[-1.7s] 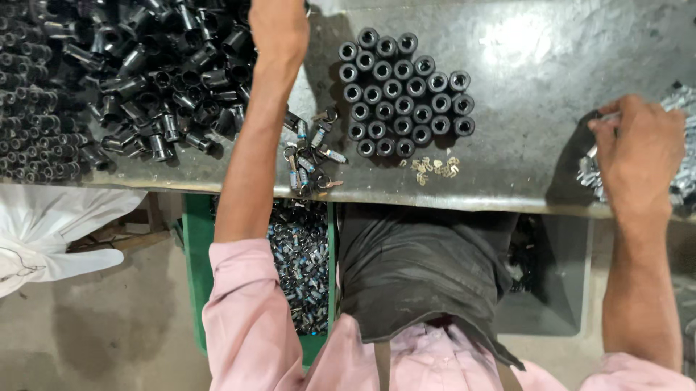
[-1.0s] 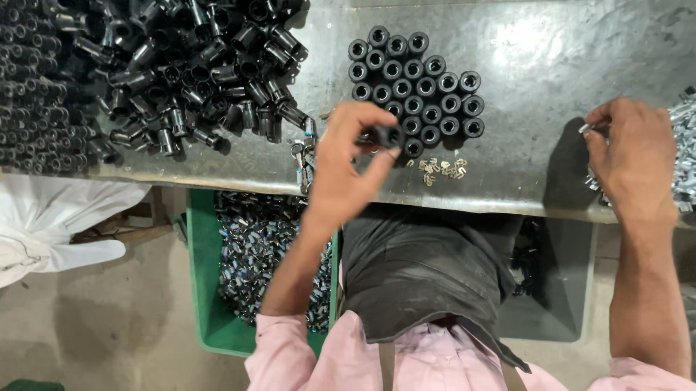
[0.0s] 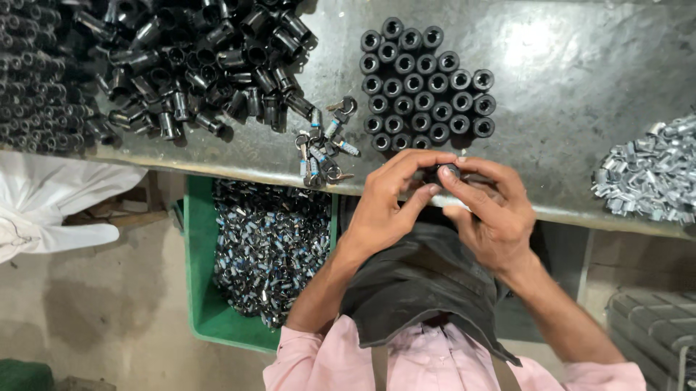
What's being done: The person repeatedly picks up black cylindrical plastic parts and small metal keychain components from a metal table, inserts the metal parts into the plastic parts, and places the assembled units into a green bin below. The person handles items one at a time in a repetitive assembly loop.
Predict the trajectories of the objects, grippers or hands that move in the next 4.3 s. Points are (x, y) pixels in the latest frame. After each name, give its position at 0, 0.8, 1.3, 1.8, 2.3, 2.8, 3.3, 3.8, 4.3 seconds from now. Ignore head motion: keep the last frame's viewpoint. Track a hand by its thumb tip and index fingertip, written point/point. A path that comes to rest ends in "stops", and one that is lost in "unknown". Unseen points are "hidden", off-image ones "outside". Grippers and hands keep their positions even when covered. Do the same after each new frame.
black plastic cylinder: (446, 174) (460, 62) stops
black plastic cylinder: hidden hidden (344, 101) (424, 164) (424, 171) (449, 39) stops
black plastic cylinder: hidden hidden hidden hidden hidden hidden (299, 36) (415, 146) (426, 149)
small silver metal clip: hidden hidden (586, 141) (434, 165) hidden hidden hidden hidden hidden
small silver metal clip: hidden hidden hidden hidden hidden hidden (581, 130) (431, 143) hidden
left hand: (431, 191)/(448, 158) outside (356, 107)/(350, 77) (416, 181)/(418, 153) (420, 174)/(409, 155) (293, 35)/(298, 22) (308, 45)/(296, 24) (412, 153)/(417, 121) (429, 155)/(423, 139)
right hand: (446, 192)/(448, 174) (577, 112)/(603, 107) (594, 150)/(605, 147) (445, 173)/(444, 158) (428, 174)/(440, 147) (520, 71)/(530, 50) (580, 132)/(588, 125) (442, 155)/(443, 139) (439, 164)/(444, 142)

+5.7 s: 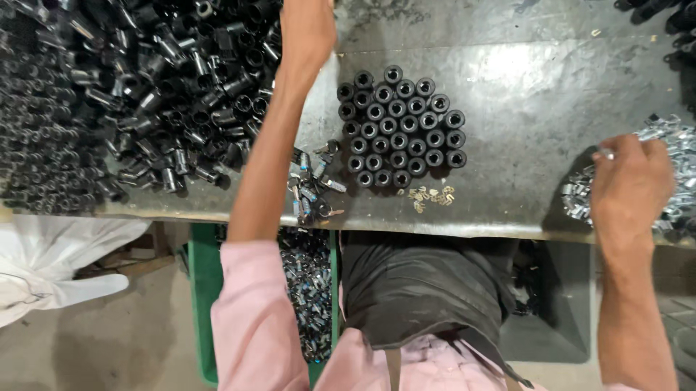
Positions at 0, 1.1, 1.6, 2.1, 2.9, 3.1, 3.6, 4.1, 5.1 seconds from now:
black plastic cylinder: hidden (411, 210) (366, 74) stops
black plastic cylinder: hidden hidden hidden hidden (424, 193) (423, 197) (433, 157) (400, 69) (400, 69)
black plastic cylinder: hidden hidden hidden hidden (318, 138) (318, 138) (318, 138) (320, 130) (401, 204)
small silver metal clip: (606, 154) (436, 192) hidden hidden hidden hidden hidden hidden hidden
small silver metal clip: hidden hidden hidden (578, 150) (438, 187) (434, 193) hidden hidden hidden
left hand: (331, 9)/(331, 0) (417, 223)/(422, 194) (350, 61)/(370, 48) unknown
right hand: (605, 164)/(608, 163) (429, 231)/(426, 209) (569, 172)/(576, 169) (584, 159)/(581, 151) (448, 195)/(449, 183) (442, 194)/(442, 181) (436, 154)/(446, 134) (481, 198)/(476, 196) (445, 235)/(443, 224)

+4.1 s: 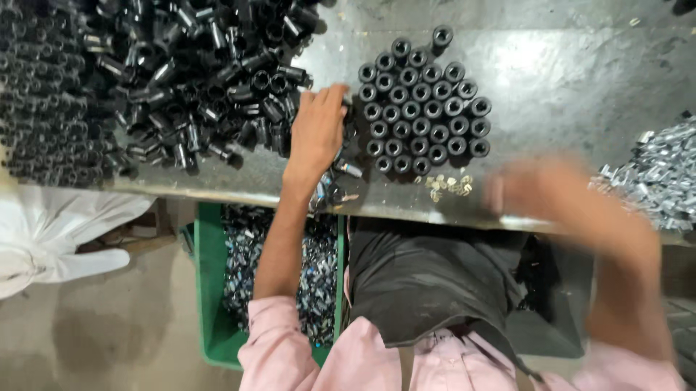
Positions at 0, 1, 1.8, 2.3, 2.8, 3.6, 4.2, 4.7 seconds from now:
black plastic cylinder: (442, 37) (442, 37) (442, 37) (439, 30) (450, 61) stops
black plastic cylinder: (344, 110) (430, 188) (469, 164) (492, 93) stops
black plastic cylinder: hidden hidden hidden hidden outside (454, 169) (446, 176) (437, 182)
small silver metal clip: hidden hidden hidden hidden (607, 151) (460, 169) (469, 178) hidden
left hand: (342, 114)/(346, 93) (437, 190)/(425, 171) (450, 185)/(466, 151) (422, 31)/(437, 28) (416, 7)/outside (446, 188)/(458, 151) (440, 186)/(433, 165) (438, 188)/(438, 160)
right hand: (504, 190)/(498, 188) (470, 224)/(468, 212) (473, 175)/(488, 156) (543, 123)/(557, 107) (607, 156)/(614, 152) (463, 179)/(467, 163) (465, 180)/(476, 157) (450, 193)/(445, 171)

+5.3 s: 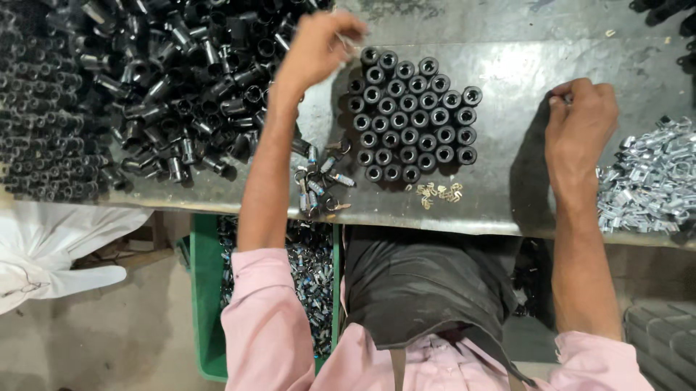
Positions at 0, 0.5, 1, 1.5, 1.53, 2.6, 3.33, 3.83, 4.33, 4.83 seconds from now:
black plastic cylinder: hidden (351, 18) (416, 167) (425, 180) (425, 182) (332, 66) stops
black plastic cylinder: hidden hidden hidden hidden hidden hidden (408, 177) (443, 174) (450, 74) (450, 74)
black plastic cylinder: hidden hidden hidden hidden hidden hidden (410, 36) (410, 36) (439, 68) (472, 103)
small silver metal clip: (565, 98) (555, 123) (423, 168) (427, 177) (428, 177) hidden hidden hidden hidden hidden
small silver metal clip: hidden hidden hidden hidden hidden (583, 164) (419, 176) hidden hidden hidden
left hand: (342, 37)/(359, 21) (365, 19)/outside (416, 177)/(422, 145) (420, 186)/(422, 162) (420, 185)/(420, 164) (297, 21)/(301, 6) (405, 183)/(402, 162) (436, 175)/(427, 151) unknown
right hand: (558, 97)/(560, 92) (550, 124)/(551, 117) (436, 171)/(437, 160) (440, 179)/(441, 166) (440, 179)/(442, 166) (565, 165)/(574, 162) (428, 178)/(428, 166) (437, 165)/(453, 148) (547, 68)/(548, 58) (577, 100)/(577, 94)

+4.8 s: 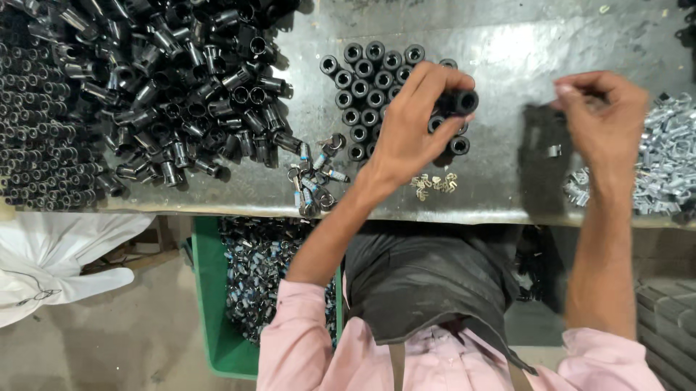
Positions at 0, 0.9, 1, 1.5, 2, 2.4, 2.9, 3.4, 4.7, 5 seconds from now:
black plastic cylinder: (458, 102) (448, 153) (446, 155) (451, 120) (421, 64) stops
black plastic cylinder: hidden hidden hidden hidden hidden (349, 158) (408, 181) (408, 188) (393, 57) (393, 57)
small silver metal clip: (561, 96) (472, 142) hidden hidden hidden hidden hidden hidden hidden hidden
small silver metal clip: hidden hidden hidden hidden hidden (509, 170) (419, 187) (421, 192) hidden hidden
left hand: (466, 116)/(464, 84) (448, 169)/(459, 132) (446, 168)/(457, 132) (407, 155)/(383, 107) (261, 89)/(260, 79) (357, 167)/(349, 136) (401, 194)/(407, 165) (406, 197)/(405, 172) (352, 8)/outside (346, 35)/(351, 9)
right hand: (567, 94)/(566, 89) (476, 152)/(482, 146) (471, 158)/(469, 148) (442, 128)/(454, 101) (510, 121)/(529, 109) (510, 166)/(509, 156) (433, 190)/(430, 177) (429, 193)/(430, 181) (547, 146)/(564, 135) (563, 171)/(568, 167)

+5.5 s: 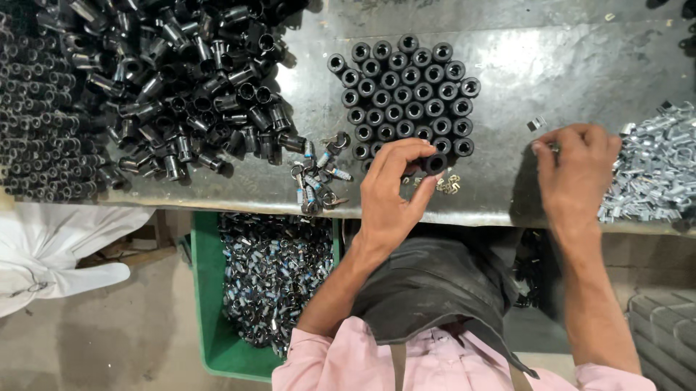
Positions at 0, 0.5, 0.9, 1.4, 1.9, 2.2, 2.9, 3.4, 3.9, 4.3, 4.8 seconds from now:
black plastic cylinder: (432, 164) (441, 168) (438, 170) (495, 144) (479, 117) stops
black plastic cylinder: hidden hidden hidden hidden hidden (386, 161) (410, 217) (341, 149) (343, 49) stops
black plastic cylinder: hidden hidden hidden hidden hidden hidden hidden hidden hidden (248, 77) (413, 198)
small silver metal clip: hidden (481, 140) (481, 140) (481, 140) (490, 145) (472, 168) (421, 221) hidden hidden hidden hidden
small silver metal clip: (535, 125) (535, 125) (535, 125) (535, 125) (535, 125) (535, 125) (535, 125) (535, 125) (538, 145) (533, 155) (423, 178)
left hand: (439, 172)/(431, 143) (437, 177)/(431, 157) (434, 176)/(432, 158) (420, 158)/(421, 128) (279, 50)/(280, 26) (392, 162)/(376, 143) (405, 225)/(423, 205) (340, 157)/(342, 135) (267, 90)/(266, 76) (254, 96)/(250, 70) (405, 217)/(408, 177)
right hand: (542, 144)/(550, 143) (459, 168)/(464, 157) (456, 170)/(456, 156) (495, 152)/(512, 132) (487, 154)/(497, 133) (475, 171)/(478, 155) (434, 253)/(419, 227) (481, 176)/(490, 150) (531, 145)/(539, 146) (539, 151)/(540, 144) (430, 191)/(430, 183)

